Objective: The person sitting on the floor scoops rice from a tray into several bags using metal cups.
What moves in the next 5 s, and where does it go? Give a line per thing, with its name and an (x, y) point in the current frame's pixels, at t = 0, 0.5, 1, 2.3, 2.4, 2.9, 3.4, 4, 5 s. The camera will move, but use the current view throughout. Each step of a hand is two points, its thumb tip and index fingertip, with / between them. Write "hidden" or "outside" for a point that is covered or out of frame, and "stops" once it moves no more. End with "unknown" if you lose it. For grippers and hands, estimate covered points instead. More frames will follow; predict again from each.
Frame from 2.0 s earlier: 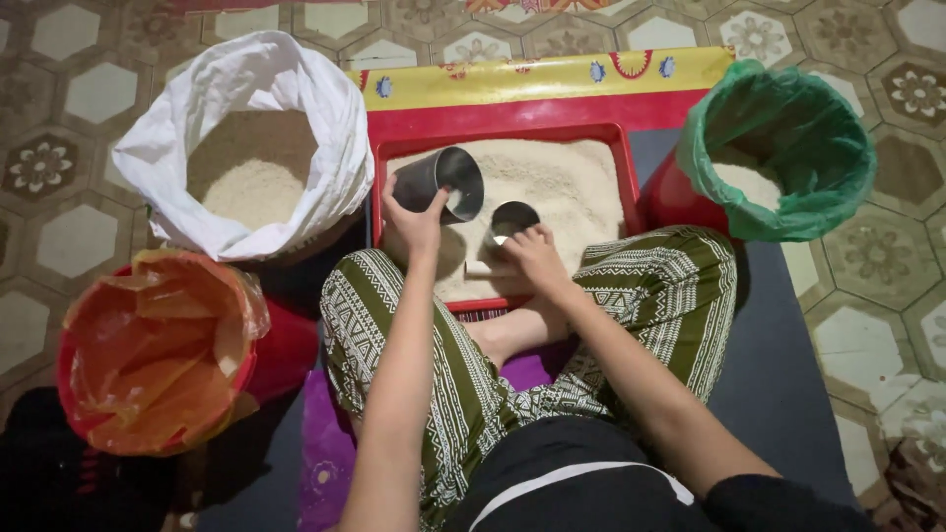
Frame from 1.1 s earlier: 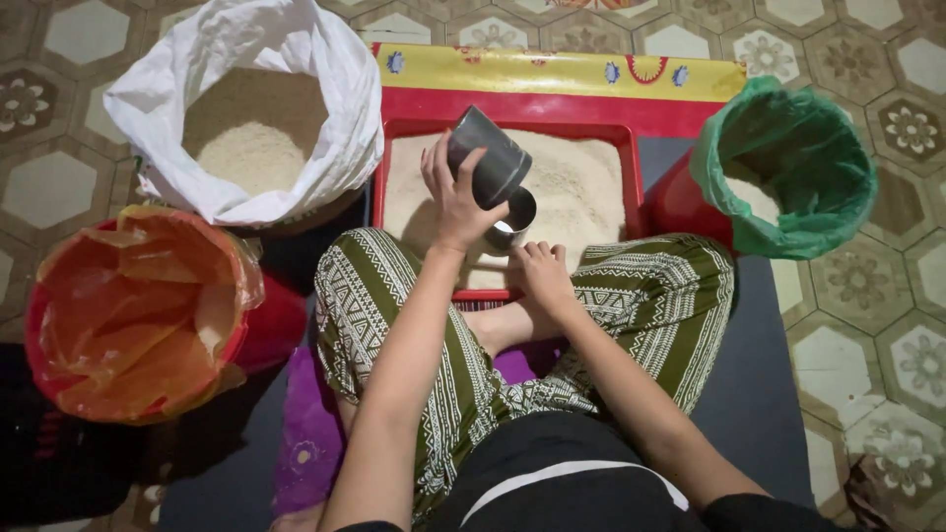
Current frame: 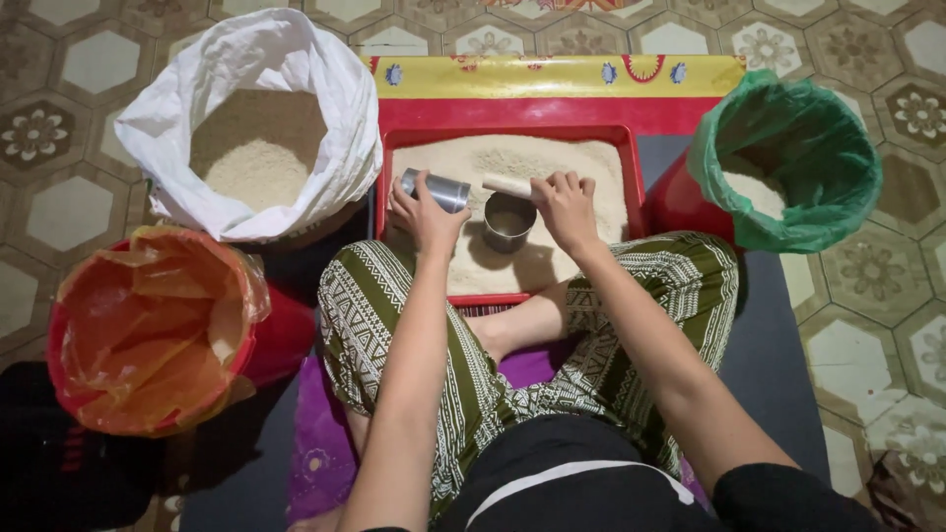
tall metal cup: (436, 191) (436, 190) (438, 190) (441, 192) (442, 191) (468, 191) (439, 181) (472, 169) (440, 189)
short metal measuring cup: (508, 220) (508, 220) (578, 177) (523, 151) (518, 165) (537, 216) (531, 195) (506, 218) (506, 218)
pale leveling stick: (517, 188) (514, 252) (511, 261) (511, 261) (511, 261) (511, 261) (511, 261) (511, 261) (519, 187)
left hand: (473, 208)/(428, 171) (472, 209)/(428, 173) (474, 212)/(432, 173) (474, 215)/(428, 167) (474, 214)/(429, 167) (497, 216)/(456, 163) (443, 185)/(384, 182) (499, 202)/(454, 154) (470, 206)/(422, 165)
right hand: (536, 198)/(533, 183) (528, 260)/(523, 235) (606, 203)/(594, 184) (509, 173)/(507, 173) (498, 188)/(506, 185) (555, 202)/(558, 203) (519, 206)/(520, 210) (518, 272)/(512, 252) (531, 196)/(527, 185)

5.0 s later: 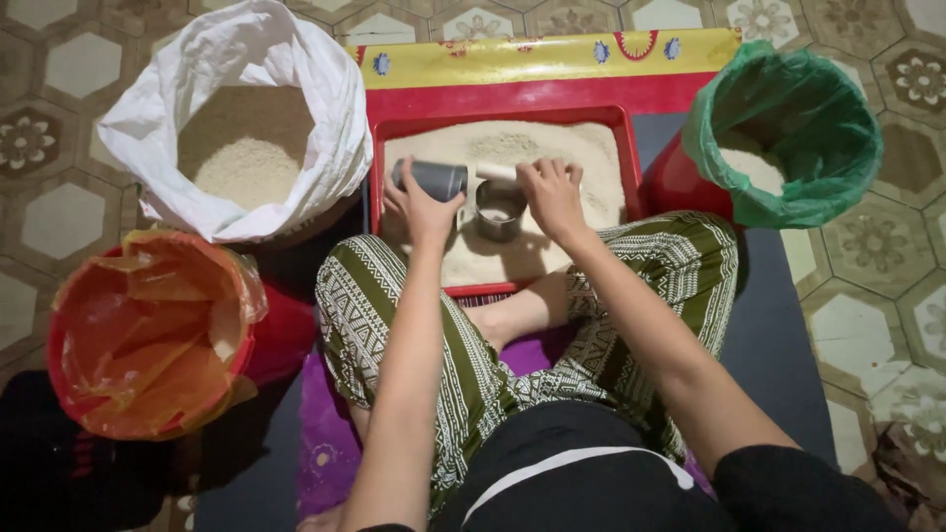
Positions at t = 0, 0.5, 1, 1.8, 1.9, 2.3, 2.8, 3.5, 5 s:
tall metal cup: (432, 180) (433, 183) (436, 184) (440, 187) (442, 188) (455, 186) (445, 171) (461, 151) (431, 180)
short metal measuring cup: (500, 208) (500, 208) (502, 201) (823, 110) (784, 96) (549, 206) (531, 182) (500, 206) (500, 206)
pale leveling stick: (510, 174) (519, 235) (520, 253) (520, 253) (520, 253) (520, 253) (520, 253) (505, 252) (506, 241)
left hand: (463, 196)/(413, 156) (472, 200)/(421, 165) (476, 201)/(426, 166) (481, 206)/(427, 173) (483, 209)/(429, 171) (485, 216)/(446, 168) (454, 177)/(401, 170) (490, 188)/(448, 139) (467, 195)/(416, 158)
right hand: (524, 183)/(520, 172) (525, 243)/(522, 227) (504, 225)/(502, 219) (846, 149)/(830, 130) (814, 136)/(800, 109) (559, 198)/(559, 203) (547, 179)/(550, 171) (511, 254)/(514, 237) (518, 252)/(504, 227)

